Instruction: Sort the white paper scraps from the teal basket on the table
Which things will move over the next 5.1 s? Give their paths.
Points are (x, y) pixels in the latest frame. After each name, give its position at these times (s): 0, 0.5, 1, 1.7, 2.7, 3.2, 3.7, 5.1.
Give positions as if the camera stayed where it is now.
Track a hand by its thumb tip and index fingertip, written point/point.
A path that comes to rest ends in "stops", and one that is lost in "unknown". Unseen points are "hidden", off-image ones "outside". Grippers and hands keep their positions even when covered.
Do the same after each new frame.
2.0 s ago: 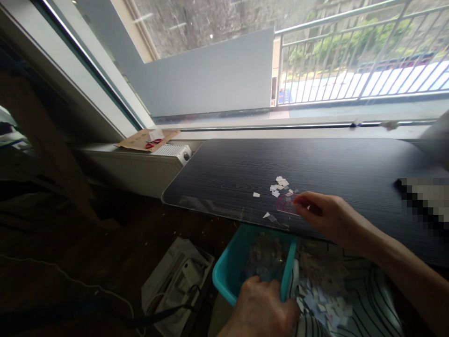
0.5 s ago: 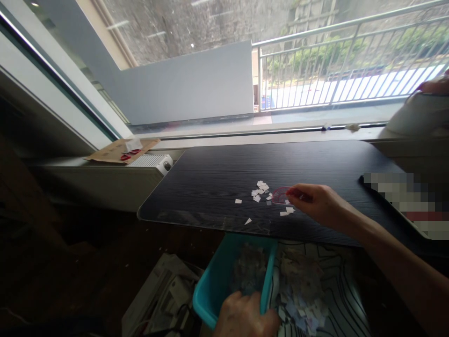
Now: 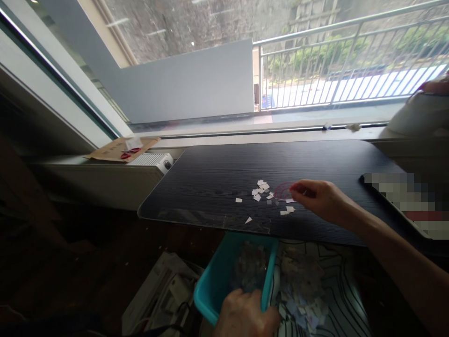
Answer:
translucent pink protractor: (284, 192) (285, 201) (278, 211) (274, 216) (275, 225) (265, 221) (263, 223) (276, 174)
left hand: outside/(265, 324) (278, 331)/(268, 326) outside/(272, 325) outside/(277, 325) outside/(275, 324) outside/(273, 326) outside/(270, 323) (263, 321)/(258, 323)
right hand: (294, 193)/(292, 196) (293, 204)/(292, 205) (287, 214)/(287, 217) (284, 219)/(284, 222) (286, 227)/(284, 226) (274, 224)/(273, 227) (274, 223)/(273, 224) (279, 176)/(279, 179)

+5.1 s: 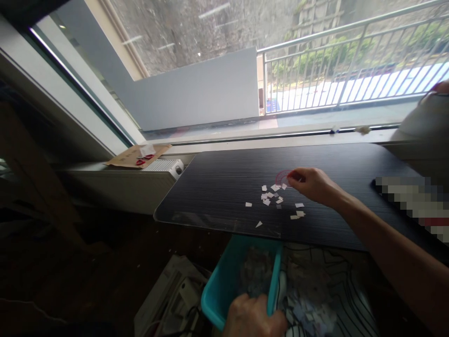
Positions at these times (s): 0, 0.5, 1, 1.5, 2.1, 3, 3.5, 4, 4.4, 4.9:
teal plastic basket: (243, 279) (235, 295) (240, 279) (241, 273) (245, 273) (251, 273) (250, 275) stops
translucent pink protractor: (284, 179) (287, 183) (279, 188) (279, 186) (306, 195) (319, 201) (287, 197) (282, 214) (280, 219) (275, 226)
left hand: (275, 325)/(271, 327) outside outside (273, 336)/(275, 323) (277, 332)/(283, 326) (283, 335)/(290, 331) outside/(289, 333) outside/(293, 332) outside outside
right hand: (288, 181)/(287, 183) (293, 187)/(292, 187) (284, 191)/(282, 190) (286, 187)/(286, 190) (315, 197)/(313, 198) (329, 204)/(326, 204) (296, 199)/(293, 200) (294, 215)/(289, 213) (291, 221)/(287, 220) (287, 228)/(283, 229)

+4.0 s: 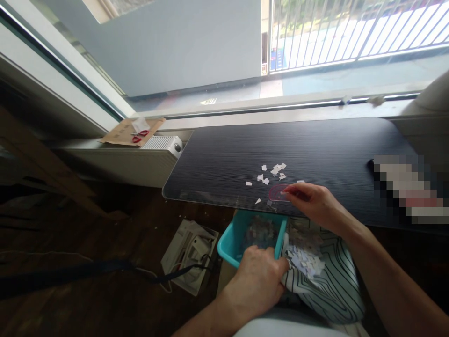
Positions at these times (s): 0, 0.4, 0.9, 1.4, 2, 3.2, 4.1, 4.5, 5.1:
teal plastic basket: (253, 239) (253, 239) (252, 239) (253, 242) (255, 273) (243, 251) (244, 251) stops
translucent pink protractor: (279, 193) (277, 197) (272, 203) (304, 194) (287, 182) (286, 169) (280, 165) (271, 173) (276, 165)
left hand: (281, 280)/(280, 273) (282, 283)/(280, 277) (280, 284)/(279, 277) (276, 289)/(277, 281) (299, 334)/(301, 331) (271, 306)/(276, 300) (270, 306)/(275, 299) (273, 304)/(277, 297) (273, 303)/(277, 296)
right hand: (289, 194)/(286, 192) (287, 199)/(283, 198) (282, 205)/(279, 205) (314, 204)/(312, 195) (299, 188)/(293, 183) (293, 170)/(291, 168) (288, 168)/(284, 165) (283, 172)/(280, 170) (284, 169)/(280, 166)

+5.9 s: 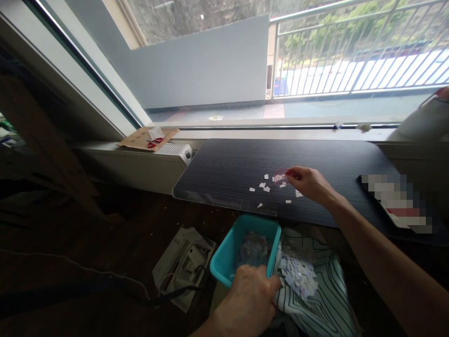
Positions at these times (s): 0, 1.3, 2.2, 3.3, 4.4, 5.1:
translucent pink protractor: (281, 176) (300, 177) (277, 180) (275, 185) (273, 196) (269, 197)
left hand: (268, 300)/(273, 296) (272, 301)/(276, 292) (268, 293)/(271, 281) (270, 295)/(272, 286) (272, 291)/(274, 285) (274, 292)/(274, 285)
right hand: (289, 177)/(286, 176) (305, 177)/(303, 176) (285, 178)/(283, 179) (283, 183)/(280, 184) (282, 196)/(278, 195) (276, 199)/(273, 199)

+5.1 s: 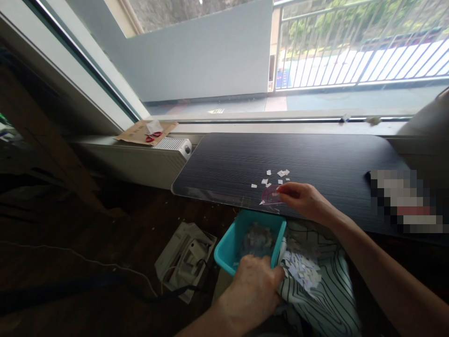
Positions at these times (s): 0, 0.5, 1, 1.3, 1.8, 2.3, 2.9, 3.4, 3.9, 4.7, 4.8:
teal plastic basket: (250, 242) (234, 246) (236, 246) stops
translucent pink protractor: (272, 195) (288, 196) (308, 185) (311, 182) (295, 167) (280, 167) (272, 165) (274, 167) (276, 167) (271, 172) (272, 170)
left hand: (277, 291)/(276, 284) (256, 288)/(261, 282) (254, 289)/(265, 281) (255, 288)/(266, 280) (254, 290)/(264, 282) (257, 290)/(262, 279) (261, 291)/(266, 279) (262, 294)/(266, 281) (261, 295)/(266, 284) stops
right hand: (279, 197)/(275, 197) (298, 194)/(295, 193) (318, 186)/(315, 184) (319, 183)/(316, 182) (303, 170)/(300, 168) (285, 168)/(283, 168) (279, 164)/(277, 167) (280, 165)/(279, 169) (282, 166)/(283, 171) (280, 170)/(280, 175) (279, 169)/(279, 174)

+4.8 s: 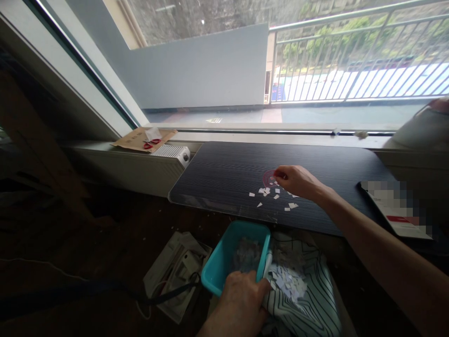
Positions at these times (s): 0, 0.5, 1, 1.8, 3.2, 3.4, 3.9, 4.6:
teal plastic basket: (237, 257) (237, 257) (238, 257) (238, 257) (238, 258) (238, 258) (239, 258) (250, 255)
translucent pink protractor: (269, 179) (276, 181) (272, 181) (272, 184) (276, 184) (276, 184) (274, 191) (277, 201)
left hand: (261, 308)/(266, 298) (261, 307)/(265, 298) (261, 307)/(265, 299) (262, 309)/(266, 300) (260, 309)/(266, 299) (262, 310)/(266, 300) (262, 308)/(267, 299) (276, 307)/(277, 297)
right hand: (276, 178)/(276, 183) (284, 180)/(283, 185) (281, 181)/(280, 185) (281, 184)/(281, 190) (284, 184)/(284, 189) (282, 185)/(283, 190) (282, 190)/(281, 192) (287, 199)/(286, 203)

